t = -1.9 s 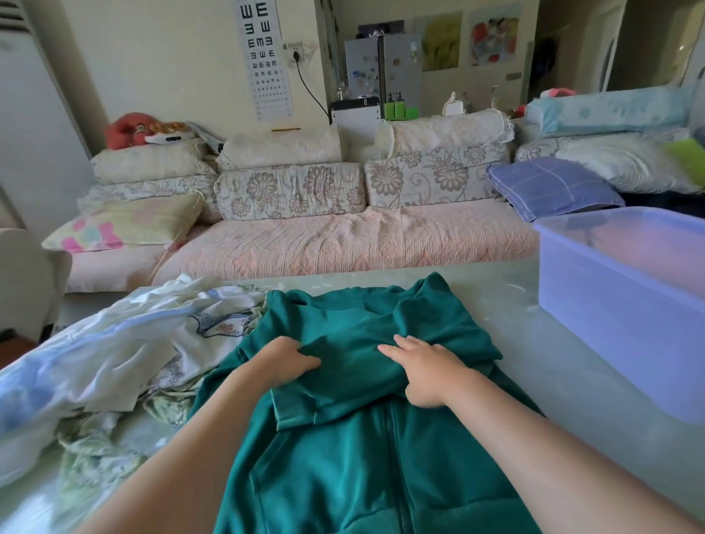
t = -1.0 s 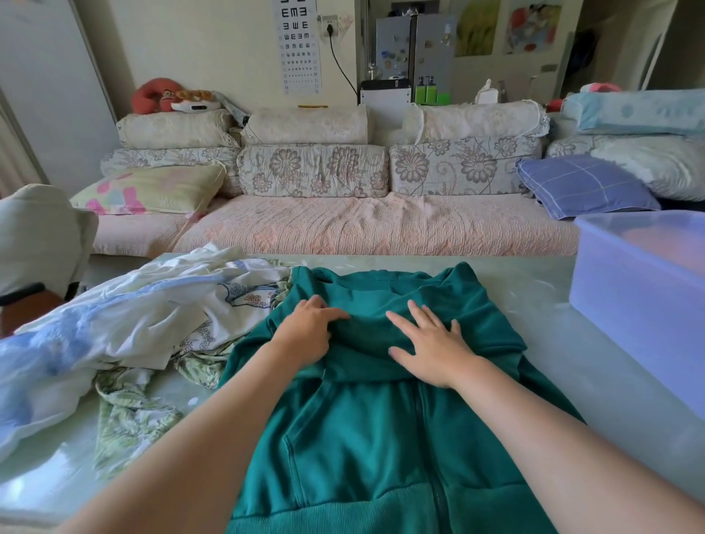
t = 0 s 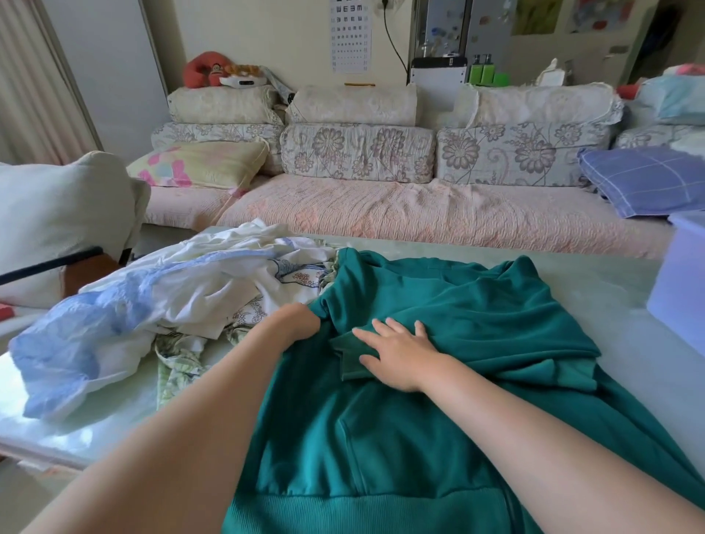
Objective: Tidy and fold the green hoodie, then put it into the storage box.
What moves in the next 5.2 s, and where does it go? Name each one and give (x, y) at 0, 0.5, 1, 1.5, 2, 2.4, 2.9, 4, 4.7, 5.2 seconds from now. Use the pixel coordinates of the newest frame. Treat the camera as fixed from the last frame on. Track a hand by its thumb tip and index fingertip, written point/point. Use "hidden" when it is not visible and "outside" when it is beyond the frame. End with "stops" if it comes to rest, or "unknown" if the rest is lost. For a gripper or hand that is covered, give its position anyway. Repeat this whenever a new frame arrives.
green hoodie: (441, 396) (468, 385) (467, 377) (469, 370) (459, 357) (469, 356) (465, 352) (497, 394) (517, 414) (523, 417)
left hand: (311, 325)/(305, 330) (454, 338)/(450, 316) (414, 308)/(411, 294) (438, 300)/(428, 283) (438, 291)/(437, 285) (463, 320)/(443, 283) (451, 308)/(432, 280) (417, 408)/(393, 379) (453, 383)/(472, 386) (462, 455)/(438, 412)
right hand: (361, 353)/(355, 325) (439, 282)/(434, 294) (511, 335)/(503, 325) (464, 295)/(455, 303) (459, 258)/(447, 242) (460, 277)/(449, 246) (441, 285)/(435, 265) (462, 453)/(431, 418) (501, 416)/(492, 420) (550, 445)/(540, 370)

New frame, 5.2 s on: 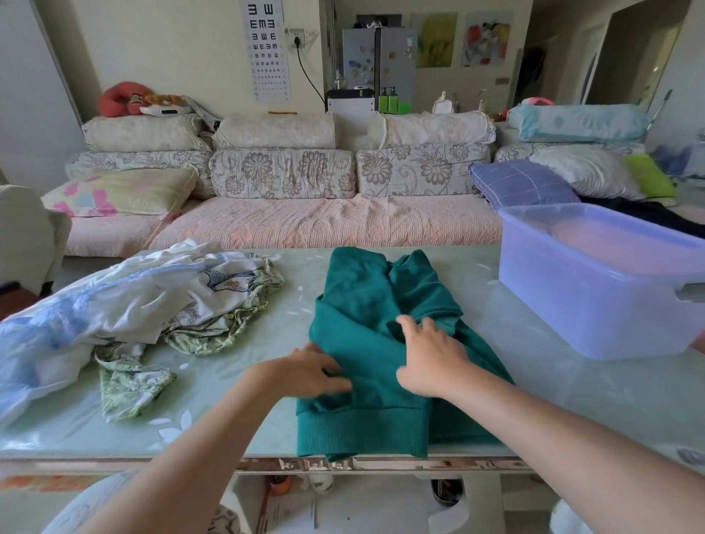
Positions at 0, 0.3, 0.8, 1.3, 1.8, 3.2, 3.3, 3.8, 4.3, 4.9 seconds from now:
green hoodie: (391, 352) (390, 354) (386, 359) (379, 337) (365, 320) (364, 322) (366, 322) (365, 323) (362, 322) (368, 323)
left hand: (349, 384)/(339, 364) (306, 395)/(329, 372) (311, 311)/(310, 318) (319, 299)/(319, 306) (316, 286)/(306, 301) (285, 329)/(281, 334) (276, 315)/(275, 323) (254, 320)/(257, 331) (312, 345)/(318, 323) (369, 391)/(360, 341)
right hand: (406, 365)/(401, 320) (388, 378)/(369, 364) (364, 281)/(355, 285) (341, 274)/(326, 279) (336, 258)/(325, 249) (325, 326)/(325, 309) (320, 334)/(323, 313) (310, 345)/(309, 326) (318, 358)/(317, 330) (428, 371)/(369, 345)

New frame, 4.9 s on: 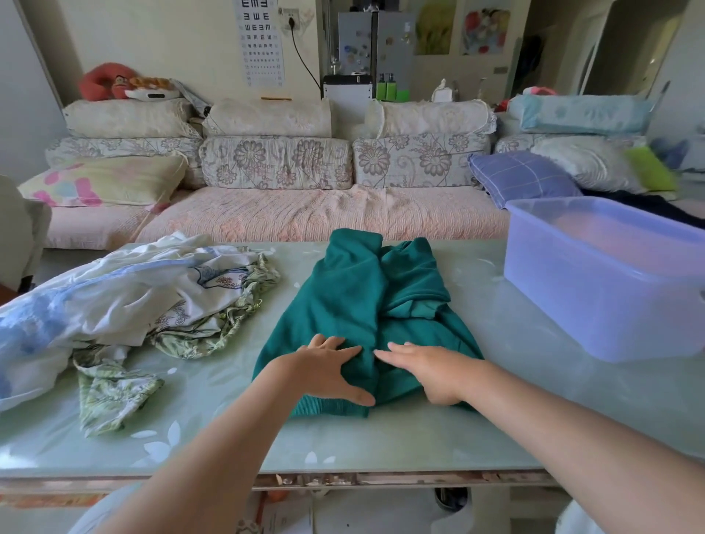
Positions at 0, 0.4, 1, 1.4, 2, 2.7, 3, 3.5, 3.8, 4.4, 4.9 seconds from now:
green hoodie: (372, 325) (403, 358) (394, 351) (400, 347) (403, 345) (402, 344) (400, 342) (368, 337) (365, 335) (359, 324) (359, 316)
left hand: (375, 399)/(363, 343) (390, 352)/(392, 358) (370, 301)/(367, 283) (395, 300)/(385, 270) (391, 297)/(366, 276) (401, 296)/(392, 279) (385, 262)/(388, 273) (360, 285)/(355, 279) (326, 283)/(326, 292) (326, 266)/(342, 249) (336, 245)/(343, 239)
right hand: (437, 376)/(374, 348) (436, 362)/(427, 376) (385, 316)/(384, 289) (414, 307)/(414, 281) (421, 323)/(424, 297) (447, 311)/(451, 307) (428, 279)/(416, 264) (384, 280)/(365, 281) (391, 274)/(393, 246) (377, 244)/(372, 217) (351, 243)/(334, 241)

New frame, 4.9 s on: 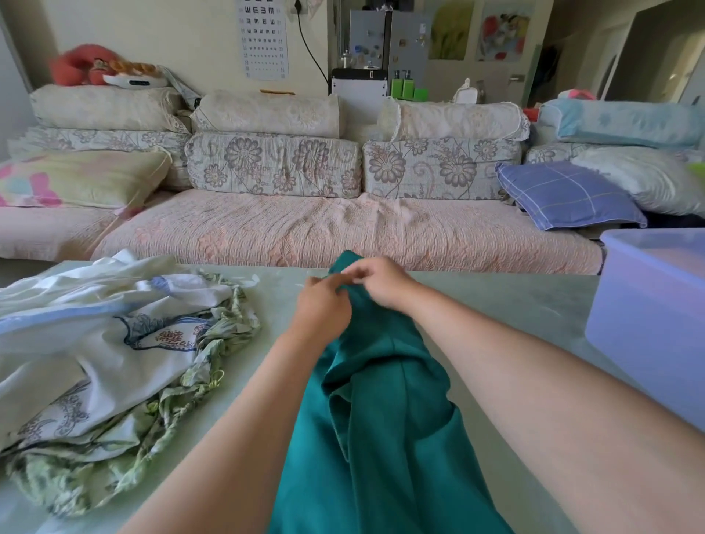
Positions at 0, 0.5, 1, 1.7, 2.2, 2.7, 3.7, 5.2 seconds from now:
green hoodie: (374, 402) (367, 382) (359, 395) (352, 429) (333, 450) (341, 430) (356, 396) (377, 390)
left hand: (342, 290)/(353, 279) (302, 271)/(323, 254) (303, 308)/(297, 299) (326, 350)/(364, 315) (266, 384)/(309, 362) (341, 340)/(326, 304) (360, 337)/(318, 308) (358, 309)/(339, 278)
right hand: (363, 283)/(339, 279) (382, 248)/(376, 244) (341, 292)/(340, 273) (366, 364)/(369, 369) (322, 417)/(331, 427) (329, 337)/(336, 358) (392, 255)/(394, 270) (346, 296)/(350, 278)

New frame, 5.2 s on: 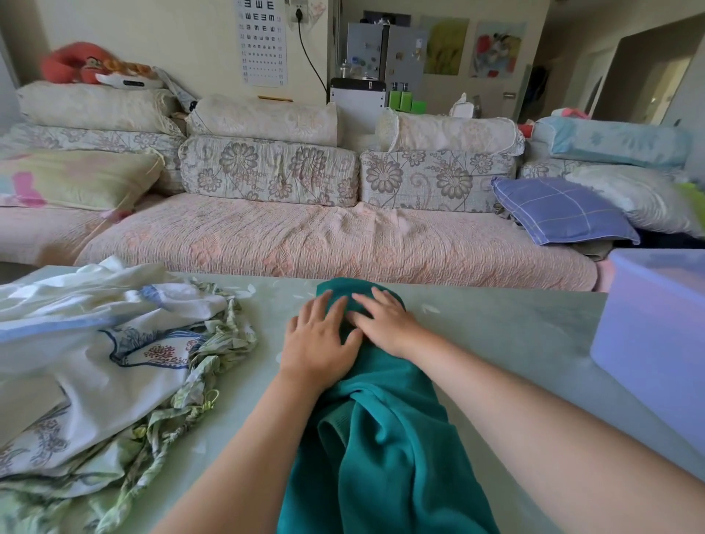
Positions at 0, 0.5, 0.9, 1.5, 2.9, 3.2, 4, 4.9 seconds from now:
green hoodie: (380, 413) (371, 437) (409, 505) outside outside outside outside (420, 487)
left hand: (362, 327)/(342, 292) (351, 345)/(336, 320) (396, 401)/(401, 395) (328, 521)/(363, 510) (353, 516)/(358, 437) (338, 527)/(347, 429) outside (376, 458)/(358, 448)
right hand: (349, 312)/(351, 293) (369, 347)/(369, 319) (440, 415)/(427, 394) outside/(418, 455) outside/(393, 530) outside outside (491, 424)/(505, 392)

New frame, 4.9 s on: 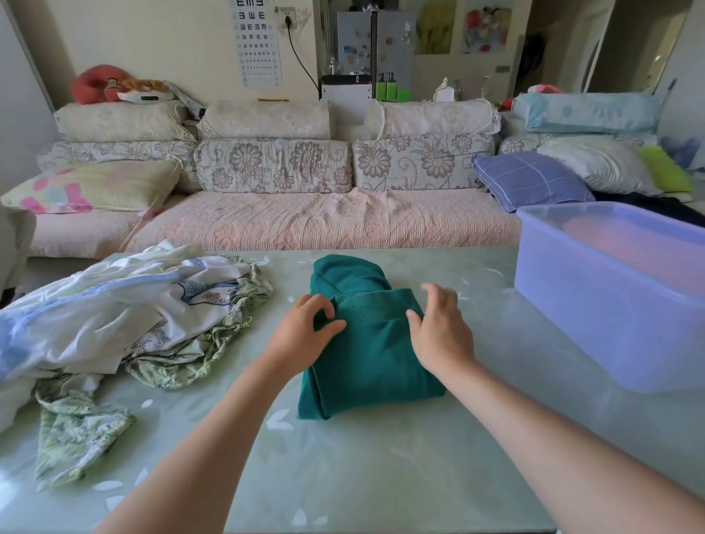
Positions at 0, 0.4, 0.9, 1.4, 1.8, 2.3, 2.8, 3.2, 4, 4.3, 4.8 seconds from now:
green hoodie: (369, 341) (364, 340) (362, 340) (360, 339) (377, 338) (367, 352) (380, 335) (386, 340) (388, 337) stops
left hand: (342, 324)/(332, 319) (338, 306)/(341, 300) (354, 338)/(352, 306) (358, 410)/(359, 323) (335, 364)/(363, 337) (307, 343)/(325, 336) (390, 309)/(379, 274) (373, 293)/(362, 277) (377, 300)/(372, 281) (379, 291)/(368, 287) (380, 287)/(370, 270)
right hand: (411, 310)/(423, 294) (380, 325)/(372, 299) (373, 345)/(368, 313) (401, 378)/(366, 316) (420, 349)/(393, 333) (404, 321)/(409, 298) (416, 282)/(438, 269) (400, 291)/(393, 283) (438, 272)/(445, 286) (430, 272)/(441, 296) (443, 281)/(441, 264)

